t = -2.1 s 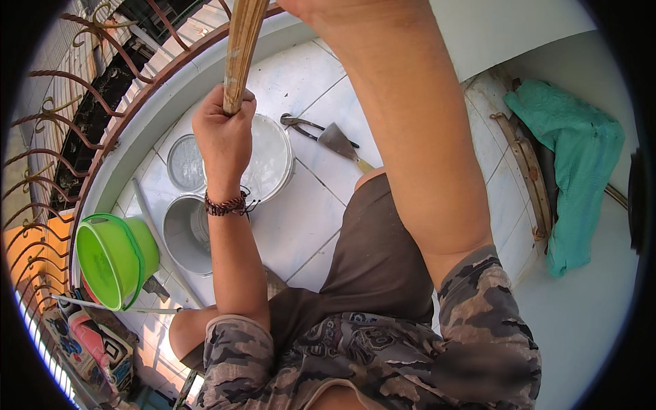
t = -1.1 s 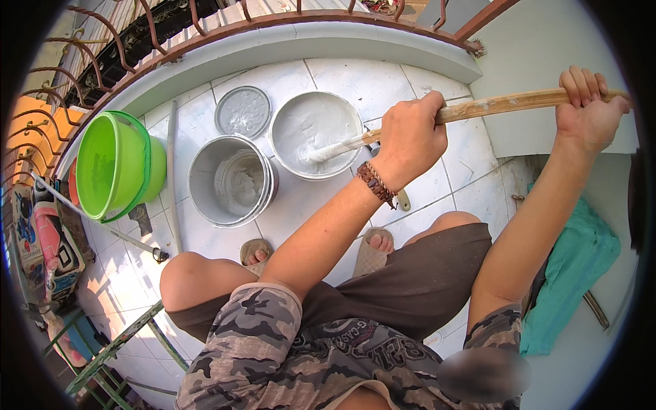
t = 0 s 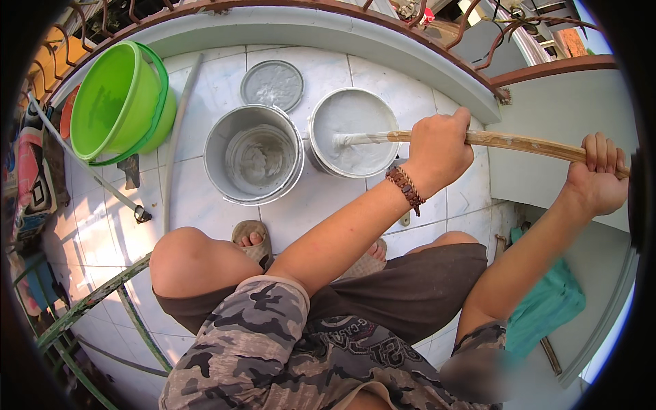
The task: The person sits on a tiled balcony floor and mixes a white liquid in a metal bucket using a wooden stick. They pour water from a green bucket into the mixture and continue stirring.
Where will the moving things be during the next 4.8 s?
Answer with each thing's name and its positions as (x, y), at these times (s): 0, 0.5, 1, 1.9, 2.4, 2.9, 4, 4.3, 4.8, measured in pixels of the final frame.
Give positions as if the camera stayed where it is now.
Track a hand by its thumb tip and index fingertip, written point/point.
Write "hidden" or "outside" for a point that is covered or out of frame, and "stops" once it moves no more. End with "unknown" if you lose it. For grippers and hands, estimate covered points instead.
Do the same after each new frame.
long wooden stick: (490, 139) (488, 128) (488, 139) (476, 135) (466, 110) (474, 131) (469, 125) (464, 104) (474, 132)
left hand: (454, 138)/(460, 131) (443, 128)/(450, 120) (457, 137)/(460, 133) (436, 143)/(438, 140) (436, 111)/(443, 101) (438, 141)/(440, 138) (432, 136)/(433, 132) (432, 106)/(436, 98) (439, 145)/(441, 143)

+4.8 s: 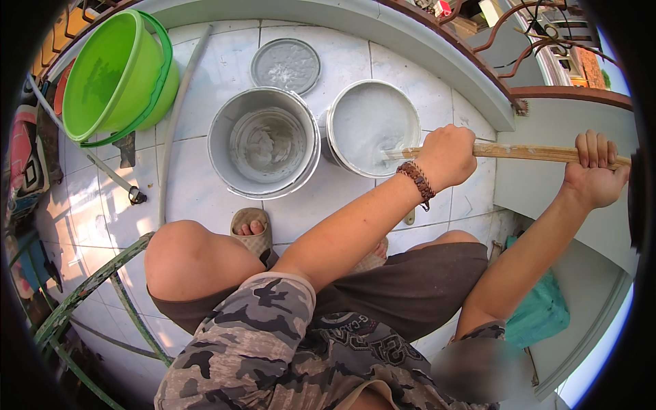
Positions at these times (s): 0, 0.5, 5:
long wooden stick: (500, 151) (506, 133) (480, 198)
left hand: (461, 155)/(463, 153) (472, 120)/(479, 115) (451, 192)/(454, 183)

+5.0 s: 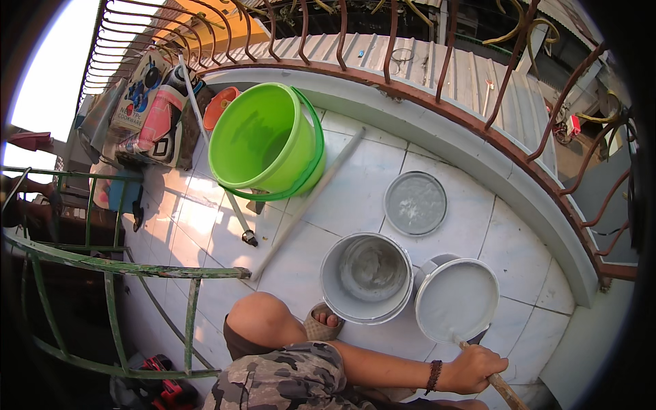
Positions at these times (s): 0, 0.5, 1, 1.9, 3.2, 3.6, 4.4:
long wooden stick: (502, 387) (516, 368) (519, 389) (520, 384) (531, 381) (533, 380) (539, 388)
left hand: (485, 373)/(491, 368) (498, 349)/(501, 346) (508, 352)/(512, 352) (517, 336)/(522, 335) (510, 348)/(517, 346) (519, 365)/(523, 363) (505, 352)/(512, 352)

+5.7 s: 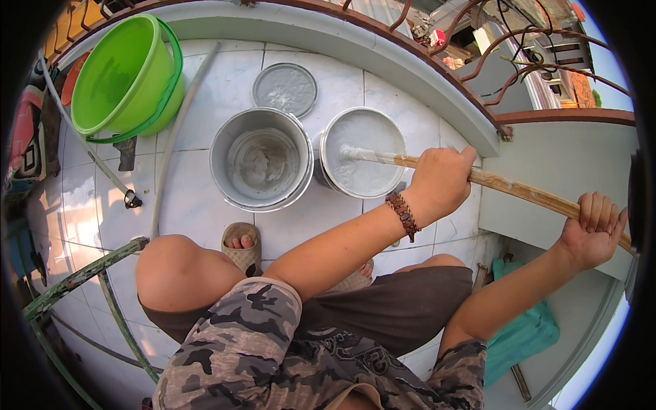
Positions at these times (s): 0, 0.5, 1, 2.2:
left hand: (455, 172)/(460, 166) (446, 170)/(452, 165) (457, 185)/(463, 180) (455, 163)/(463, 158)
right hand: (621, 209)/(606, 232) (616, 188)/(598, 219) (623, 223)/(607, 247) unknown

